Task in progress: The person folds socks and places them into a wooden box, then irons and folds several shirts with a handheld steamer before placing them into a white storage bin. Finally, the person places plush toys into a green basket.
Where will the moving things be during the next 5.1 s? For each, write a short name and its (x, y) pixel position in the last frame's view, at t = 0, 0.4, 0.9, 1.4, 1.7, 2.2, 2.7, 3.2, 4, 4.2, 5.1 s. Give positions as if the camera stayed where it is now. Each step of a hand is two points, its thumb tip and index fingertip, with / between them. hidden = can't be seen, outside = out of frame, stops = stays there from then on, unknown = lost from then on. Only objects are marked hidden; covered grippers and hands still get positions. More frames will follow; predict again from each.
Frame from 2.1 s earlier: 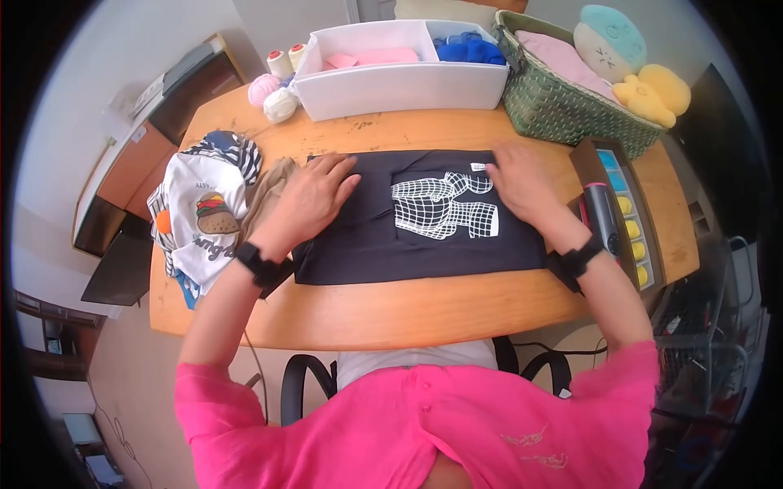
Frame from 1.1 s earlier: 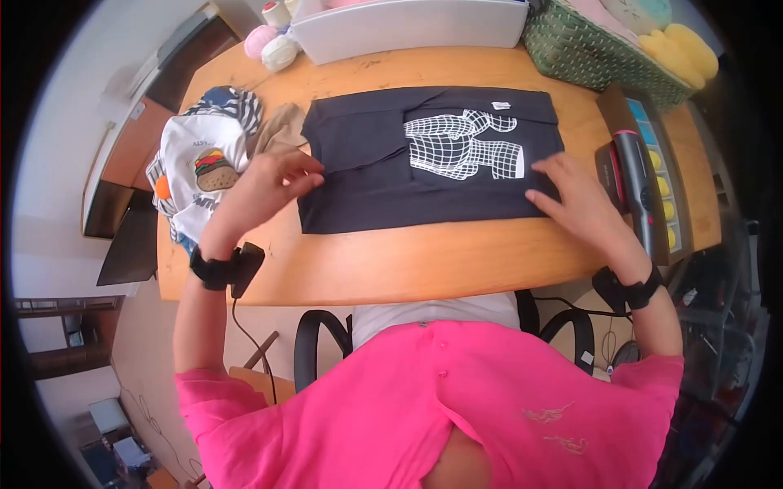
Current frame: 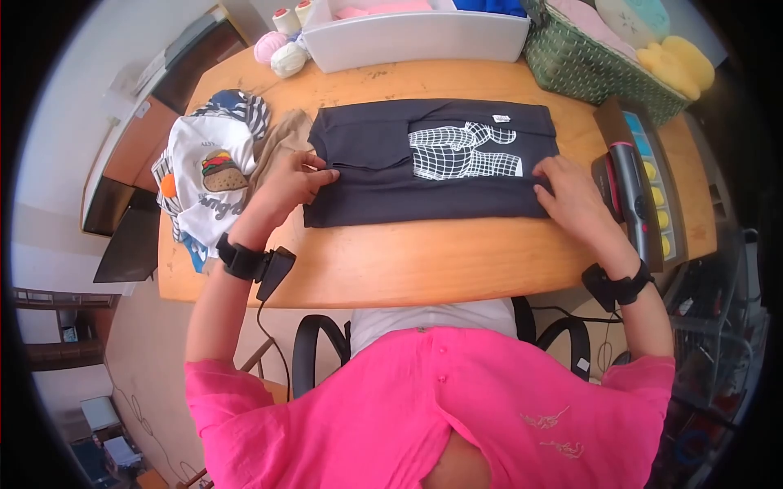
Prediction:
dark gray printed T-shirt: (433, 160) (441, 162) (444, 158) (438, 161) (434, 161) (450, 160) (455, 162) (455, 190) (459, 190) (456, 189) (442, 187)
left hand: (336, 174)/(324, 168) (347, 169)/(337, 178) (331, 205)/(362, 199) (332, 154)/(336, 149) (332, 153)/(334, 148) (334, 151)/(331, 134) (334, 178)/(325, 154) (329, 191)/(326, 185) (337, 185)/(329, 147) (352, 182)/(339, 129) (435, 204)/(418, 149)
right hand: (537, 186)/(541, 174) (411, 177)/(430, 175) (409, 196)/(405, 153) (404, 139)/(418, 135) (501, 173)/(513, 157) (545, 150)/(553, 147) (561, 185)/(570, 157) (569, 208)/(573, 177) (567, 211)/(580, 184) (565, 204)/(587, 182) (552, 168)/(546, 160)

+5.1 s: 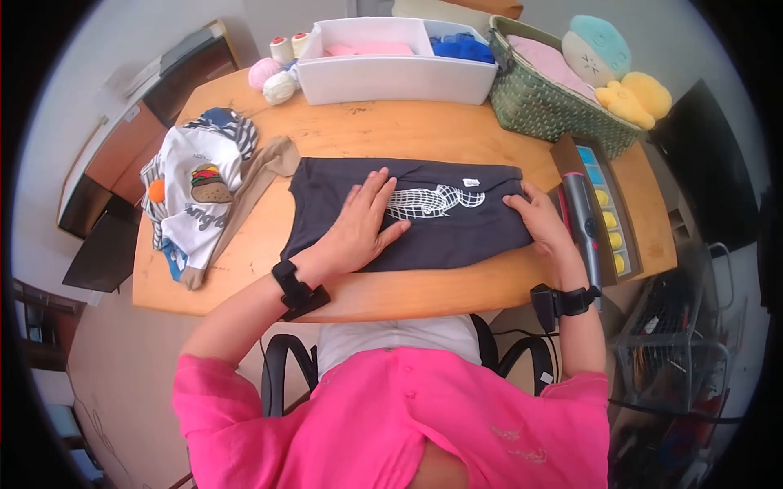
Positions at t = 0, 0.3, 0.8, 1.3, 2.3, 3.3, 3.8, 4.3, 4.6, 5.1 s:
dark gray printed T-shirt: (409, 213) (372, 211) (351, 209) (351, 209) (361, 210) (366, 221) (368, 218) (354, 183) (359, 42) (370, 41)
left hand: (402, 227)/(390, 179) (313, 158)/(353, 166) (318, 204)/(324, 175) (311, 194)/(311, 171) (284, 276)/(322, 236) (311, 188)/(298, 197) (329, 197)/(333, 209) (306, 170)/(293, 146) (318, 27)/(310, 17) (343, 27)/(341, 23)
right hand: (507, 196)/(502, 190) (393, 179)/(402, 163) (373, 233)/(378, 222) (394, 238)/(397, 228) (431, 241)/(411, 228) (433, 195)/(429, 200) (419, 194)/(418, 207) (408, 154)/(405, 164) (409, 14)/(405, 21) (408, 31)/(409, 33)

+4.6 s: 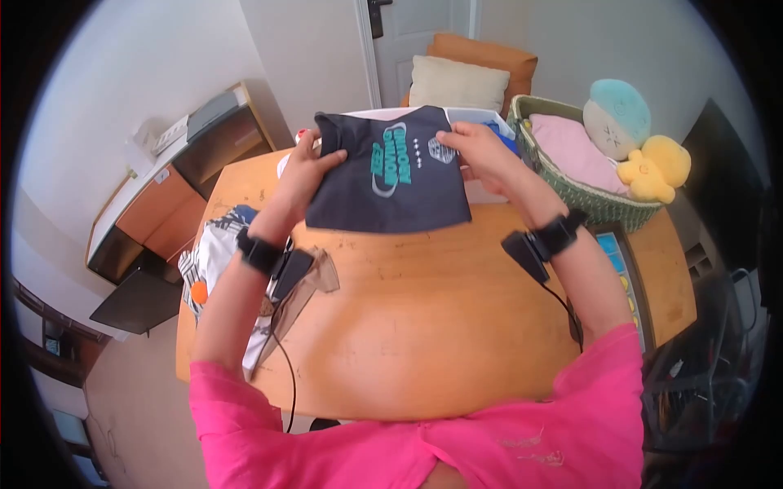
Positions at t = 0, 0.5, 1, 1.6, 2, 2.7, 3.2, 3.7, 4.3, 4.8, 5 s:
dark gray printed T-shirt: (387, 169) (396, 138) (392, 150) (394, 151) (394, 153) (391, 156) (390, 152) (390, 152) (386, 152) (382, 155) (375, 151)
left hand: (344, 152)/(334, 133) (368, 126)/(365, 118) (374, 148)/(356, 140) (396, 165)/(388, 149) (382, 185)/(368, 182) (383, 180)/(364, 179) (330, 117)/(336, 118) (121, 333)/(123, 315) (117, 332)/(128, 335) (124, 310)/(137, 316) (125, 307)/(138, 315)
right hand: (436, 137)/(432, 141) (432, 124)/(433, 123) (427, 142)/(437, 135) (419, 138)/(423, 130) (404, 180)/(418, 172) (400, 161)/(422, 162) (395, 174)/(419, 178) (395, 184)/(419, 176) (377, 154)/(380, 132) (346, 180)/(360, 148) (347, 173)/(357, 148)

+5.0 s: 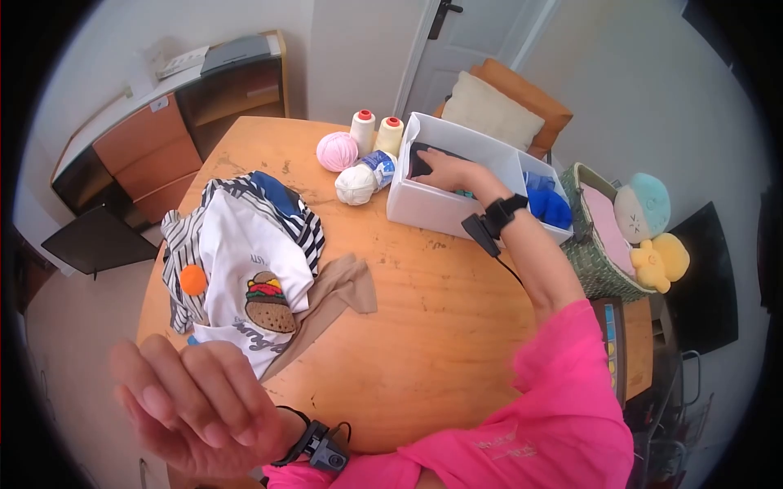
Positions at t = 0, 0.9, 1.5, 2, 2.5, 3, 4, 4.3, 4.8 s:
white burger-print shirt with tan sleeves: (257, 286) (257, 286) (257, 286) (254, 300) (258, 317) (274, 318) (277, 321) (272, 312) (337, 337)
left hand: (125, 389)/(162, 407) (98, 461)/(126, 475) unknown
right hand: (410, 182)/(419, 156) (459, 210)/(481, 211) (460, 210)/(482, 209) (461, 213)/(481, 209) (462, 215)/(482, 209) (463, 217)/(483, 210) (350, 392)/(369, 324) (339, 383)/(353, 330) (453, 296)/(436, 282)

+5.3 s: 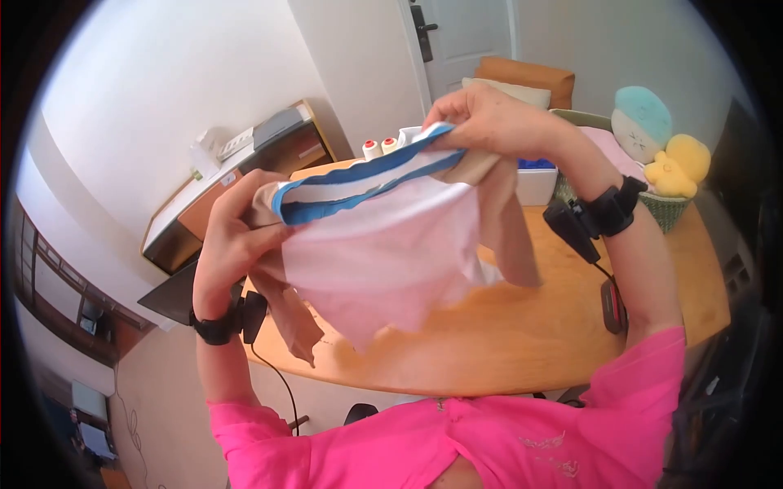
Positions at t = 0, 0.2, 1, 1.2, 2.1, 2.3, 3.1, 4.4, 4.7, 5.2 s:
white burger-print shirt with tan sleeves: (383, 257) (410, 270) (452, 213) (437, 245) (414, 289) (413, 284) (505, 300) (485, 310) (485, 307) (481, 301)
left hand: (296, 216)/(287, 195) (286, 187)/(292, 200) (328, 208)/(352, 194) (319, 247)/(336, 238) (339, 326)/(329, 317) (344, 319)/(337, 312) (392, 318)/(392, 306) (442, 224)/(431, 217) (413, 207)/(417, 203) (396, 202)/(397, 202)
right hand: (426, 143)/(430, 144) (471, 210)/(464, 194) (528, 47)/(520, 58) (437, 97)/(437, 94) (458, 309)/(471, 298) (443, 308)/(450, 299) (562, 319)/(570, 305) (544, 230)/(551, 220) (544, 231)/(554, 224) (540, 220)/(545, 220)

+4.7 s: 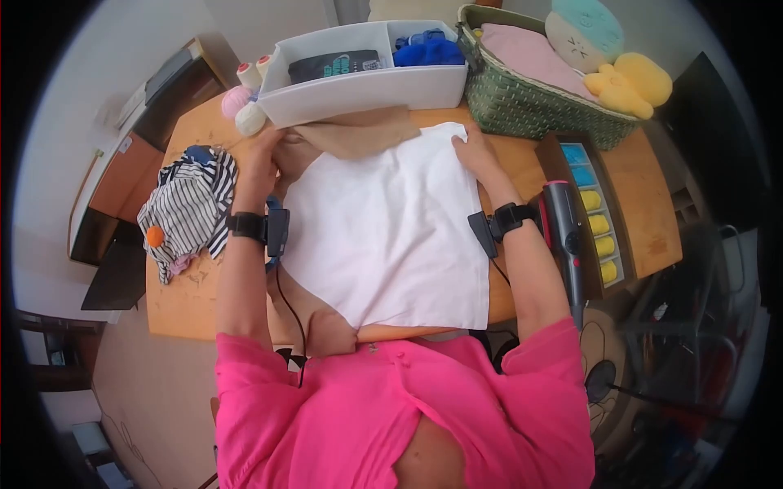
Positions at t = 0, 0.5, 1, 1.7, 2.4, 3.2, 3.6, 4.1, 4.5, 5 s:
white burger-print shirt with tan sleeves: (383, 232) (379, 224) (378, 226) (368, 230) (366, 236) (363, 238) (360, 238) (370, 237) stops
left hand: (279, 128)/(287, 121) (265, 125)/(270, 124) (275, 203)/(259, 178) (264, 254)/(264, 260) (247, 257)/(248, 261) (318, 353)/(324, 337) (321, 294)/(328, 261) (339, 217)/(319, 176) (350, 207)/(341, 168) (339, 208)/(322, 163)
right hand: (453, 138)/(466, 129) (447, 125)/(454, 125) (451, 191)/(465, 164) (464, 293)/(479, 279) (486, 313)/(482, 300) (429, 304)/(436, 271) (406, 296)/(415, 243) (410, 249)/(443, 193) (355, 209)/(367, 169) (337, 201)/(348, 161)

